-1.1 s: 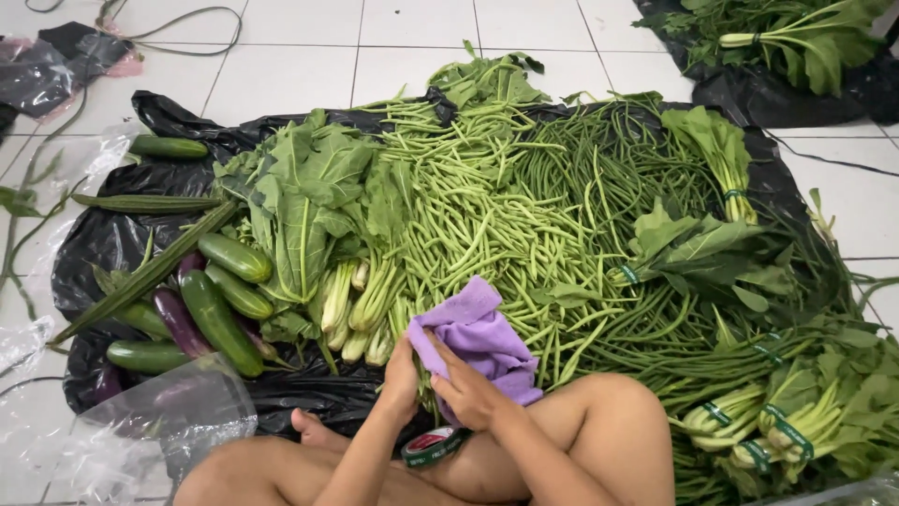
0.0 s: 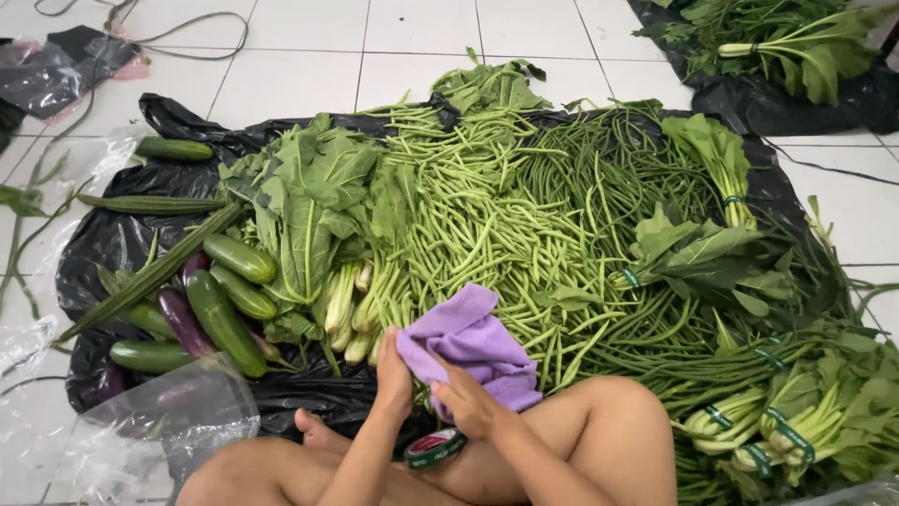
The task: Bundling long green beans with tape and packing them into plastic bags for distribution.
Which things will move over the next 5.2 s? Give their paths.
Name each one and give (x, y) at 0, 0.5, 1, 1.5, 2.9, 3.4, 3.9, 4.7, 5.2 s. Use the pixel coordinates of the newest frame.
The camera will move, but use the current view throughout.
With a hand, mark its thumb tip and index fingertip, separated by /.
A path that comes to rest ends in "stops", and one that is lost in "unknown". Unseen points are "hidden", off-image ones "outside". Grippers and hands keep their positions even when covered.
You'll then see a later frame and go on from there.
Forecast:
purple cloth: (472, 349) (472, 356) (481, 353) (481, 362) (474, 352) (477, 357) (482, 382) (460, 392) (469, 389)
handful of green beans: hidden hidden hidden (433, 406) (418, 360) (412, 354) (419, 355) (418, 351) (441, 322)
left hand: (392, 334)/(409, 328) (400, 335)/(413, 337) (419, 342)/(434, 339) (426, 363)/(445, 369) (420, 329)/(418, 333) (426, 342)/(411, 325) (448, 364)/(439, 342) (465, 353)/(457, 337) (488, 333)/(478, 325)
right hand: (437, 387)/(418, 346) (431, 404)/(411, 352) (438, 385)/(430, 342) (438, 389)/(437, 342) (507, 322)/(478, 320) (455, 372)/(446, 338) (441, 399)/(434, 371) (433, 380)/(433, 367) (454, 363)/(455, 348)

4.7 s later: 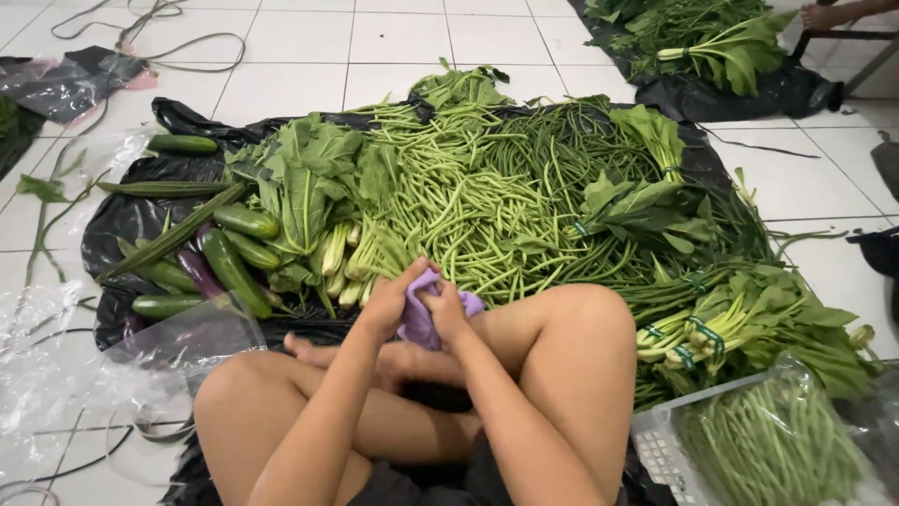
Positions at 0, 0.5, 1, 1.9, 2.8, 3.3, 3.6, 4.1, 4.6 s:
purple cloth: (430, 308) (435, 297) (445, 345) (436, 340) (434, 345) (442, 355) (449, 355) (451, 355) (443, 350)
handful of green beans: (393, 267) (412, 243) (432, 272) (410, 279) (408, 270) (414, 279) (417, 287) (422, 281) (418, 274)
left hand: (430, 263)/(426, 262) (447, 246)/(442, 250) (465, 277)/(455, 269) (426, 273)/(437, 292) (428, 267)/(439, 273) (433, 274)/(445, 284) (436, 281)/(449, 290) (441, 280)/(453, 286) (437, 273)/(447, 278)
right hand: (407, 296)/(408, 289) (422, 274)/(423, 266) (451, 299)/(447, 289) (435, 286)/(425, 286) (428, 301)/(430, 277) (436, 310)/(436, 297) (439, 316)/(440, 299) (450, 317)/(447, 301) (462, 299)/(445, 290)

